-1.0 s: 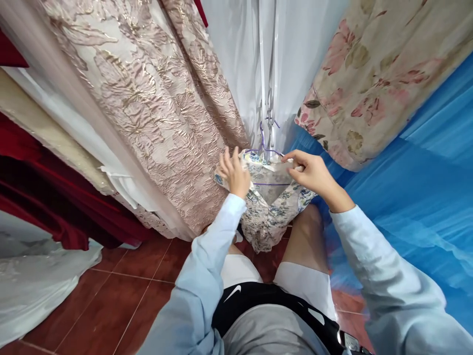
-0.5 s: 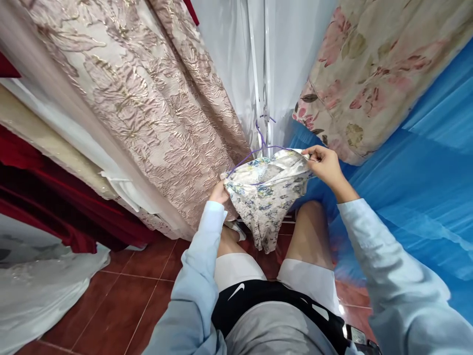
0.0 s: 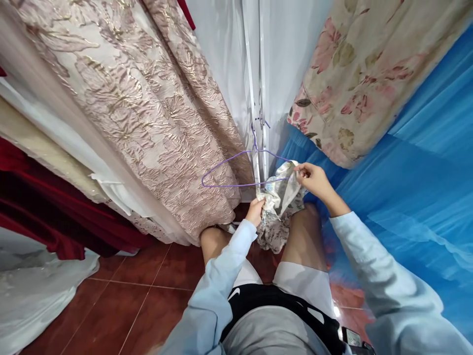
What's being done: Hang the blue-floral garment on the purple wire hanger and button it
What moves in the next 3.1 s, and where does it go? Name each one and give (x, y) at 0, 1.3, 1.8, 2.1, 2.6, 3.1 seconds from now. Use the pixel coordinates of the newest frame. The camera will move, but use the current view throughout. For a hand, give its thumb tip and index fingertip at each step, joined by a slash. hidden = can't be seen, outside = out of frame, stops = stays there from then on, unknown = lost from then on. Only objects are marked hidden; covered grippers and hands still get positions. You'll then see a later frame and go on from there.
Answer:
blue-floral garment: (279, 202) (282, 208) (263, 198) (253, 197) (240, 194) (253, 195)
purple wire hanger: (255, 166) (255, 166) (255, 166) (245, 159) (242, 150) (249, 154)
left hand: (270, 197)/(269, 196) (259, 214)/(259, 220) (214, 193)/(218, 188) (201, 186)/(201, 186) (185, 169)/(186, 167) (197, 171)/(201, 167)
right hand: (300, 178)/(294, 171) (309, 162)/(311, 163) unknown

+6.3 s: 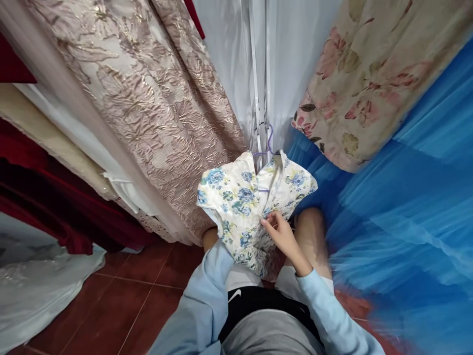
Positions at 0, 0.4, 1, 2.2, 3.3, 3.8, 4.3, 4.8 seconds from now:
blue-floral garment: (251, 207) (256, 210) (278, 200) (271, 206) (265, 214) (282, 254) (296, 225) (271, 205)
right hand: (262, 220)/(267, 221) (265, 223)/(272, 234) (273, 234)/(278, 244) (269, 174)/(270, 184) (263, 220)/(265, 225) (287, 230)/(287, 234) (300, 178)/(302, 184) (295, 165)/(298, 174)

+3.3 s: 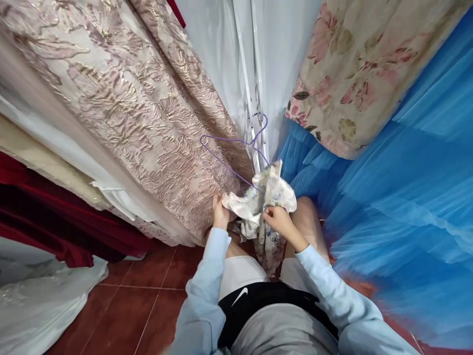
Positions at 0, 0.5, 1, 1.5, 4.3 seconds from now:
blue-floral garment: (266, 209) (287, 248) (299, 217) (271, 199) (259, 208)
left hand: (227, 192)/(222, 198) (283, 235)/(286, 233) (277, 235)/(276, 236) (220, 195)/(221, 200) (217, 227)/(223, 224)
right hand: (264, 216)/(268, 221) (291, 223)/(291, 228) (299, 169)/(301, 175) (293, 157)/(297, 165) (270, 228)/(278, 237)

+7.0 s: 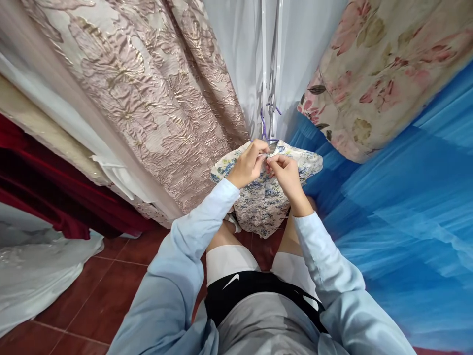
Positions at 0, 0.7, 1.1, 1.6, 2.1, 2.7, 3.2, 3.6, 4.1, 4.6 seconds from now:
blue-floral garment: (265, 191) (259, 195) (270, 218) (282, 214) (251, 190) (258, 187) (261, 189) (260, 188) (260, 184) (260, 184)
purple wire hanger: (267, 144) (267, 144) (267, 144) (267, 144) (267, 144) (262, 147) (260, 148) (260, 147) (259, 142) (257, 142)
right hand: (265, 158)/(268, 166) (256, 210)/(257, 212) (264, 223)/(267, 230) (299, 169)/(296, 172) (287, 155)/(286, 160) (288, 155)/(289, 161) (288, 154)/(290, 161) (288, 155)/(290, 162) stops

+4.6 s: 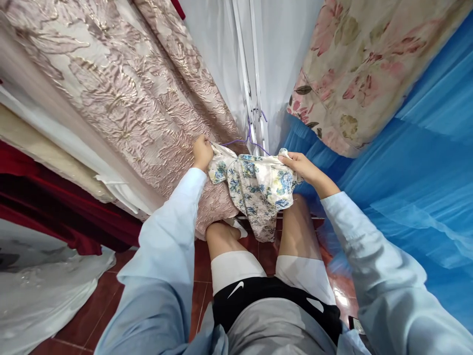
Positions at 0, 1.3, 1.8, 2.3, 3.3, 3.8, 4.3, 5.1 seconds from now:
blue-floral garment: (256, 187) (271, 183) (245, 236) (240, 201) (260, 201) (261, 201) (270, 196) (269, 197)
purple wire hanger: (247, 148) (247, 142) (261, 149) (281, 158) (257, 159) stops
left hand: (209, 141)/(211, 141) (231, 143)/(230, 151) unknown
right hand: (276, 159)/(278, 164) (269, 133)/(280, 140) (238, 192)/(240, 196) (288, 187)/(288, 169) (262, 216)/(266, 218) (266, 227)/(266, 230) (271, 227)/(272, 230) (276, 156)/(276, 159)

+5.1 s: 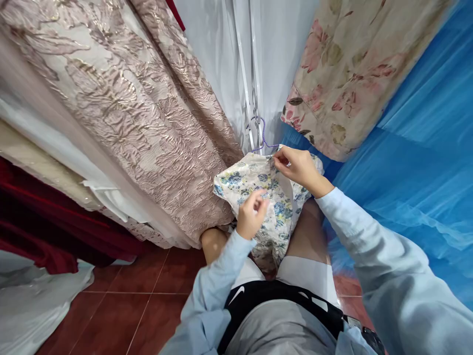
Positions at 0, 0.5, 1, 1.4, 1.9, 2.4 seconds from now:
blue-floral garment: (271, 199) (267, 194) (262, 194) (277, 210) (286, 219) (266, 205)
left hand: (267, 201)/(268, 193) (259, 144)/(256, 152) (209, 181)/(207, 183) (271, 205)/(272, 205) (250, 220)/(242, 226) (226, 169)/(224, 171)
right hand: (276, 161)/(276, 163) (269, 179)/(270, 181) (257, 214)/(256, 216) (260, 224)/(263, 222) (316, 187)/(324, 192) (300, 182)/(308, 186)

